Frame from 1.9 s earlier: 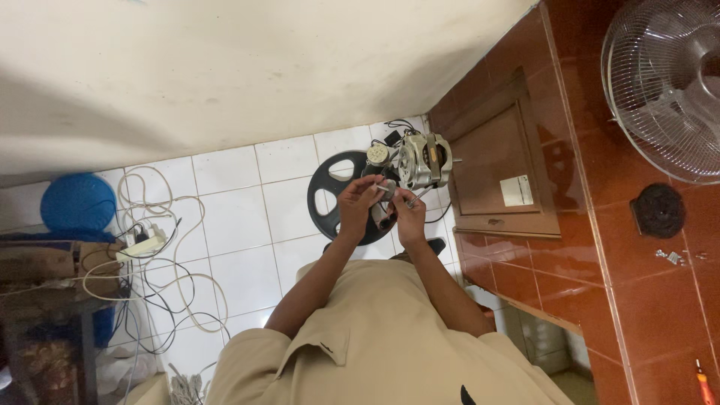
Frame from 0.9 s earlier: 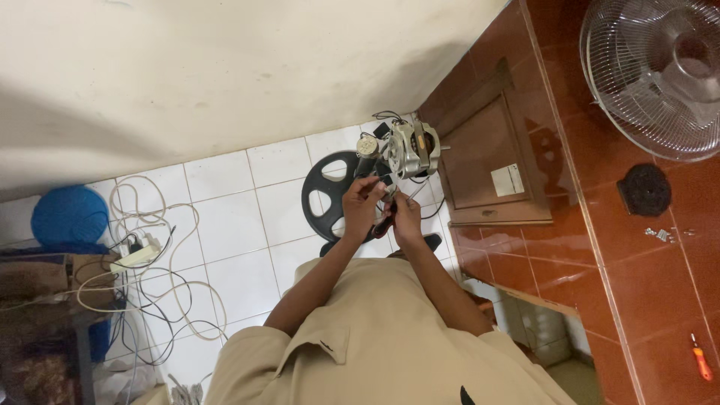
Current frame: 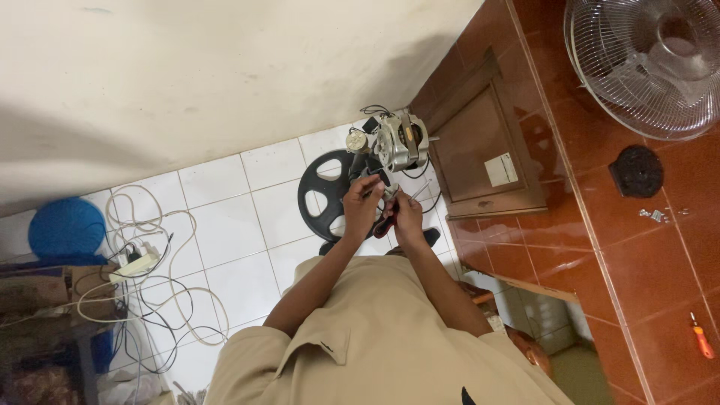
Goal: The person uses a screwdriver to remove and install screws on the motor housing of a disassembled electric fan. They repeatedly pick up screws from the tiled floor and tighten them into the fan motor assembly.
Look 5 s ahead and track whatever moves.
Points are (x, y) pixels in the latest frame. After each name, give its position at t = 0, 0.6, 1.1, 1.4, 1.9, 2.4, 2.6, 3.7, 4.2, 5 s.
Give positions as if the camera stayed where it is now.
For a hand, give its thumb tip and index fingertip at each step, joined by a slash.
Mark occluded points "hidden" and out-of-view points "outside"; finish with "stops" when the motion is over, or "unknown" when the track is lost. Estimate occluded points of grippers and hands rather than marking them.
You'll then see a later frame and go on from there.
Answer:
red and black screwdriver: (387, 220) (387, 222) (389, 222) (388, 221) (389, 220) (389, 220) (389, 220) (388, 222) (419, 231) (532, 260)
small round metal disc: (389, 192) (390, 194) (389, 195) (388, 193) (388, 193) (388, 193) (388, 193) (390, 197) (426, 207) (549, 242)
left hand: (380, 187)/(379, 178) (382, 187)/(380, 187) (381, 187)/(380, 185) (379, 188)/(382, 181) (380, 190)/(382, 181) (381, 188)/(382, 180) (379, 186)/(379, 178) (382, 189)/(384, 183) (420, 201)/(420, 195) (553, 235)/(550, 230)
right hand: (399, 191)/(393, 201) (400, 194)/(392, 201) (400, 193)/(393, 203) (400, 191)/(393, 200) (399, 189)/(393, 200) (399, 190)/(395, 199) (398, 189)/(393, 200) (401, 193)/(394, 200) (435, 206)/(426, 212) (557, 243)/(546, 248)

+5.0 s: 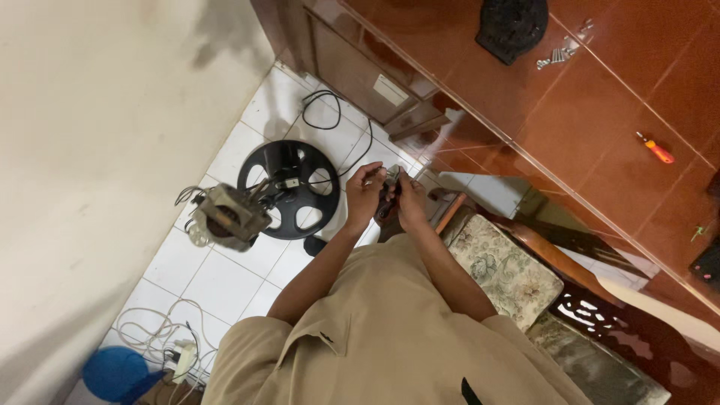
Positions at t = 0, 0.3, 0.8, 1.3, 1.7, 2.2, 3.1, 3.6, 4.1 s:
red and black screwdriver: (388, 201) (422, 153) (440, 128) (442, 118) (438, 122) (432, 125) (456, 136) stops
small round metal disc: (390, 175) (458, 86) (475, 39) (458, 35) (456, 22) (467, 25) (461, 32) (473, 22) (473, 22)
black plastic motor cover: (512, 25) (512, 25) (512, 25) (512, 25) (512, 25) (407, 76) stops
left hand: (383, 172)/(382, 166) (414, 125)/(413, 119) (426, 91)/(424, 87) (430, 86)/(427, 81) (422, 80)/(420, 75) (423, 84)/(419, 80) (428, 94)/(426, 86) (436, 115)/(432, 106) (439, 125)/(440, 117)
right hand: (402, 170)/(395, 180) (431, 122)/(422, 134) (442, 102)/(434, 107) (440, 91)/(433, 95) (438, 94)/(433, 103) (424, 107)/(424, 103) (456, 126)/(453, 123) (443, 129)/(442, 128) (444, 127)/(443, 126)

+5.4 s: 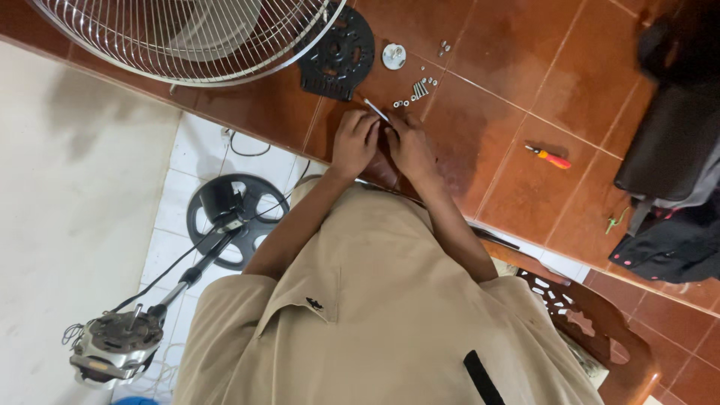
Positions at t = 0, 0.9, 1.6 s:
left hand: (375, 128)/(375, 118) (375, 123)/(384, 104) (378, 112)/(385, 96)
right hand: (388, 134)/(387, 115) (404, 99)/(403, 89) (406, 92)/(405, 81)

